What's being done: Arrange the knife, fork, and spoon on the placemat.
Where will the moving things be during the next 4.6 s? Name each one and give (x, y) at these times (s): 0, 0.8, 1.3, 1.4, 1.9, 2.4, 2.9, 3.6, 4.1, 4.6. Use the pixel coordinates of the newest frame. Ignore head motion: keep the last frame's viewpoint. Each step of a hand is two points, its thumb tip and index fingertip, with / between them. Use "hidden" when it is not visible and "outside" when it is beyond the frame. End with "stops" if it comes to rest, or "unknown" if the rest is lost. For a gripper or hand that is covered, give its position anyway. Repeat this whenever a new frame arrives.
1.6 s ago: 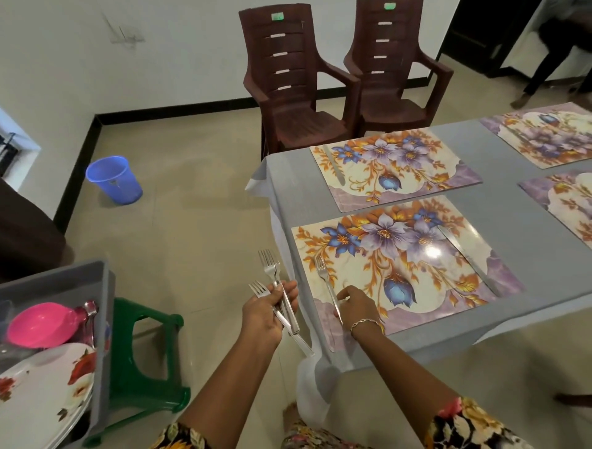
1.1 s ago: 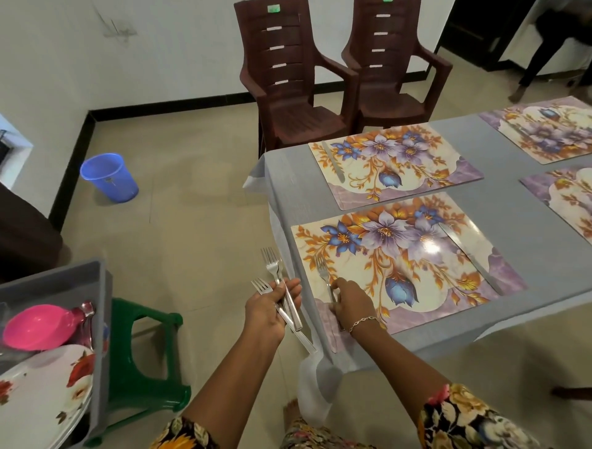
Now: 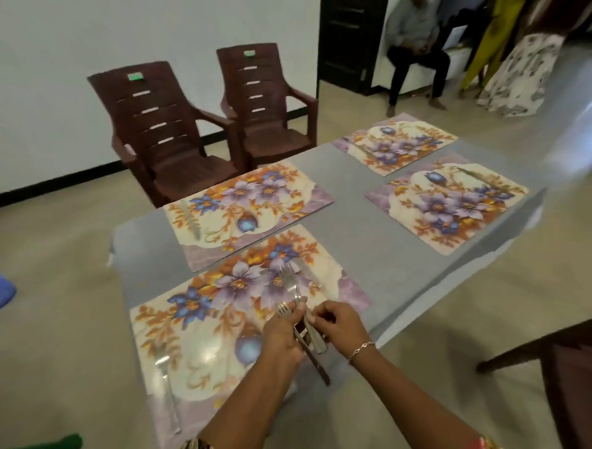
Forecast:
silver fork: (303, 310) (436, 227) (413, 225) (412, 226) (412, 229) (411, 232) (415, 224) (421, 212) stops
silver fork: (302, 310) (403, 229) (388, 219) (387, 218) (389, 221) (391, 221) (418, 212) (524, 160) (530, 133) (506, 121)
silver fork: (304, 344) (411, 251) (399, 236) (399, 236) (400, 237) (402, 237) (418, 223) (525, 170) (534, 141) (513, 126)
left hand: (307, 308)/(309, 301) (404, 230)/(408, 224) (391, 219)/(394, 214) (389, 219)/(392, 214) (390, 219)/(392, 216) (392, 218)/(395, 215) (414, 202)/(413, 203) (516, 161)/(526, 154) (527, 136)/(535, 129) (507, 123)/(514, 116)
right hand: (305, 317)/(311, 321) (446, 238)/(451, 235) (423, 234)/(426, 227) (424, 234)/(427, 228) (420, 223)/(419, 224) (440, 261)/(415, 240) (446, 203)/(433, 206) (544, 165)/(543, 170) (544, 140)/(548, 142) (517, 126)/(528, 126)

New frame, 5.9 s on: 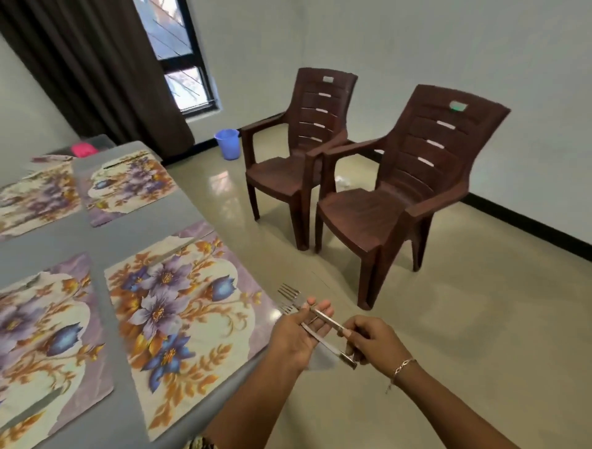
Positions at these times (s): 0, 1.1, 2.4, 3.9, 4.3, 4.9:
silver fork: (316, 312) (230, 310) (231, 356) hidden hidden hidden
silver fork: (317, 337) (259, 343) (263, 390) (174, 170) (145, 186) (139, 205)
left hand: (309, 309)/(319, 305) (227, 336)/(229, 329) (227, 406)/(225, 394) (170, 167)/(171, 165) (142, 193)/(128, 201) (154, 200)/(117, 212)
right hand: (346, 331)/(342, 340) (250, 299)/(241, 305) (249, 348)/(220, 368) (187, 168)/(182, 171) (152, 180)/(147, 184) (145, 199)/(141, 204)

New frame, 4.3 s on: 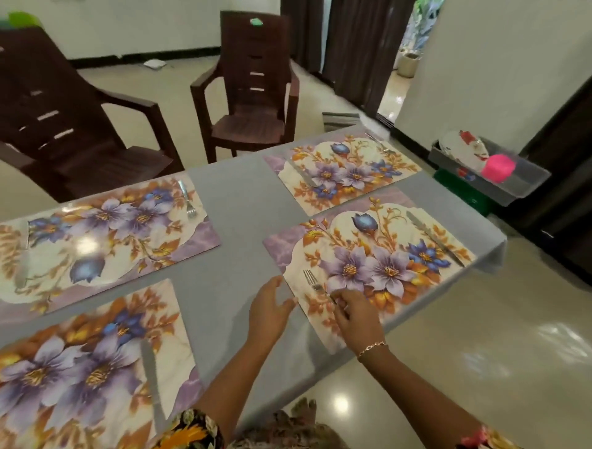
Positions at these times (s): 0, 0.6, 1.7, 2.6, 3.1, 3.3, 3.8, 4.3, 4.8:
silver fork: (325, 293) (307, 284) (312, 295) stops
floral placemat: (370, 262) (370, 262) (347, 267) (316, 276) (282, 269) stops
left hand: (295, 296)/(284, 276) (312, 309)/(280, 262) (369, 295)/(339, 282) (408, 260)/(376, 254) (473, 205)/(465, 199) (493, 181)/(485, 181) (523, 156)/(521, 156) (529, 154)/(525, 157) (481, 173)/(484, 175)
right hand: (336, 304)/(332, 295) (313, 293)/(311, 286) (413, 263)/(397, 240) (451, 274)/(444, 251) (521, 246)/(520, 224) (536, 223)/(534, 203) (556, 178)/(548, 171) (549, 162)/(542, 160) (516, 170)/(511, 172)

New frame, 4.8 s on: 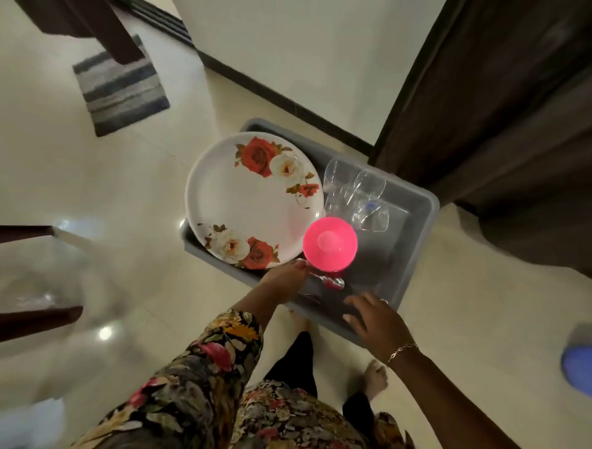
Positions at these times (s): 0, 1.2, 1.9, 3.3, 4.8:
silver spoon: (321, 278) (329, 297) outside hidden hidden
silver spoon: (321, 278) (329, 297) outside hidden hidden
silver spoon: (321, 278) (329, 297) outside hidden hidden
silver spoon: (321, 278) (329, 297) outside hidden hidden
left hand: (294, 279)/(308, 264) (306, 296)/(317, 288) outside unknown
right hand: (344, 310)/(342, 297) (375, 293)/(370, 288) outside outside unknown

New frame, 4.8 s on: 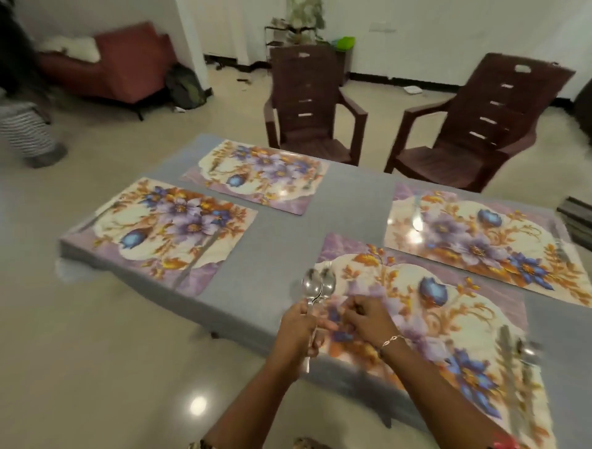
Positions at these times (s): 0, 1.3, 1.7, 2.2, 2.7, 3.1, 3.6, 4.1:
silver spoon: (314, 315) (215, 255) (210, 259) stops
silver spoon: (310, 317) (163, 235) (161, 233) (137, 222) (88, 208) (87, 210) (86, 213) (50, 227)
silver spoon: (310, 317) (163, 235) (161, 233) (137, 222) (88, 208) (87, 210) (86, 213) (50, 227)
floral placemat: (165, 231) (165, 231) (165, 231) (168, 228) (175, 232) (174, 232) (171, 229) (174, 223)
left hand: (322, 319)/(322, 316) (168, 231)/(167, 235) (164, 235)/(160, 236) (142, 223)/(139, 229) (89, 206)/(91, 212) (88, 211)/(90, 214) (89, 210)/(90, 218) (56, 230)/(53, 234)
right hand: (344, 312)/(344, 320) (216, 257)/(212, 256) (212, 257)/(206, 259) (217, 260)/(221, 268) (220, 265)/(228, 273) (219, 264)/(224, 266) (217, 269)/(224, 273) (167, 260)/(168, 256)

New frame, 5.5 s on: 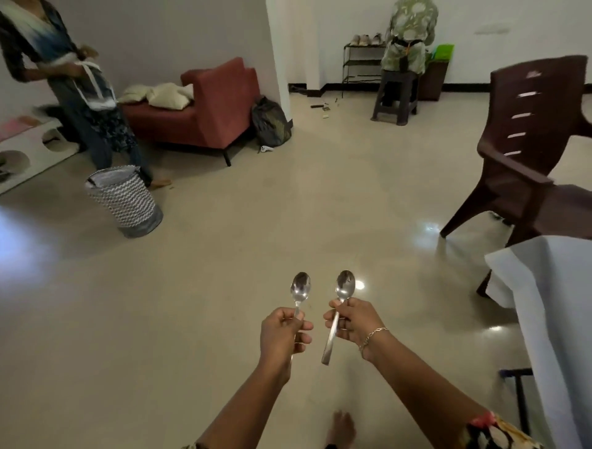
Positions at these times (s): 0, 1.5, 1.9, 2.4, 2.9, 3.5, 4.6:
silver spoon: (337, 316) outside outside outside outside outside outside
silver spoon: (296, 317) (580, 166) outside outside outside outside outside
left hand: (301, 314)/(304, 319) (585, 170)/(585, 165) outside outside outside outside outside
right hand: (332, 304)/(329, 307) outside outside outside outside outside outside

